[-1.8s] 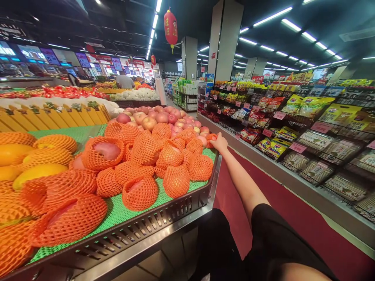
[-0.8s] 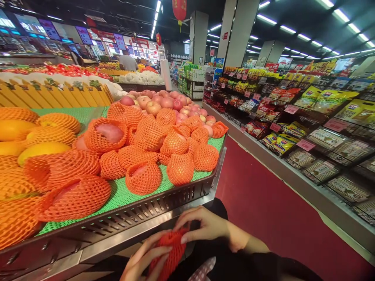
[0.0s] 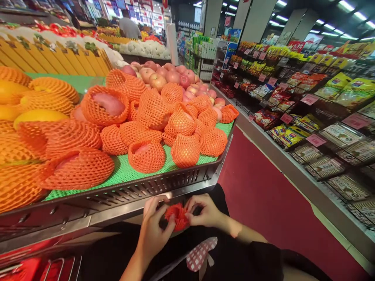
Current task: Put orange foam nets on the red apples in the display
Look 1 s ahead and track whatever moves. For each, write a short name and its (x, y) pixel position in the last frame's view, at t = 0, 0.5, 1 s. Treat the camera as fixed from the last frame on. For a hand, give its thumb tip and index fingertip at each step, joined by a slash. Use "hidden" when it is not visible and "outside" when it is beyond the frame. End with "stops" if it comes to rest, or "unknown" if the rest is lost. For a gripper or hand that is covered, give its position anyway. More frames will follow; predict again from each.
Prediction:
orange foam net: (177, 217) (176, 209) (171, 220)
left hand: (171, 212)/(172, 213) (172, 216)/(175, 216) (183, 234)/(186, 235)
right hand: (183, 216)/(188, 213) (185, 214)/(181, 219) (181, 213)/(201, 225)

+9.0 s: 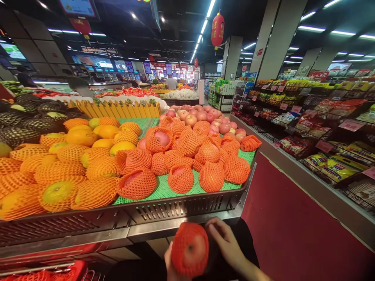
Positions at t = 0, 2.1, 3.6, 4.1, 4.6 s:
orange foam net: (189, 250) (244, 150) (248, 152) stops
red apple: (193, 250) (244, 150) hidden hidden hidden
orange foam net: hidden hidden (181, 242) (182, 232) (183, 234)
right hand: (210, 230)/(205, 231) (240, 158)/(242, 143) (197, 251)/(194, 230) (191, 243)/(189, 224) (184, 258)/(184, 228)

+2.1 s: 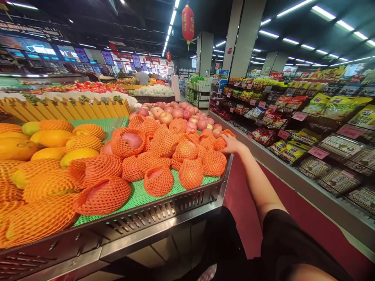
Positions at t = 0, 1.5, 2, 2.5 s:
orange foam net: hidden (163, 245) (165, 235) (166, 236)
right hand: (218, 152)/(218, 138) (181, 249)/(176, 229) (175, 243)/(171, 225) (169, 259)/(167, 230)

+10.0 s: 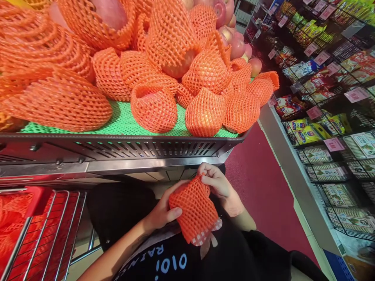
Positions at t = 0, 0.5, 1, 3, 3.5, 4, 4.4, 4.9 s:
orange foam net: (193, 209) (175, 187) (180, 184) (262, 63) (269, 58) stops
red apple: (189, 203) (175, 193) (178, 191) (261, 65) hidden hidden hidden hidden
orange foam net: hidden hidden hidden hidden hidden (153, 215) (157, 194) (170, 173)
right hand: (200, 178)/(200, 177) (195, 174)/(188, 175) (188, 183)/(185, 181) (271, 51)/(285, 46) (302, 145)/(302, 142) (170, 211)/(160, 172) (164, 199)/(169, 191) (196, 165)/(197, 164)

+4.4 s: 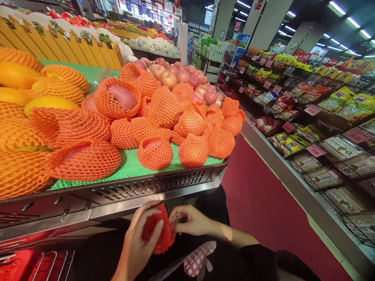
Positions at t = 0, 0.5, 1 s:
orange foam net: (158, 229) (169, 206) (168, 210)
left hand: (160, 218)/(159, 213) (149, 218)/(154, 220) (160, 217)/(163, 225)
right hand: (166, 233)/(170, 225) (192, 193)/(193, 191) (179, 238)/(173, 233)

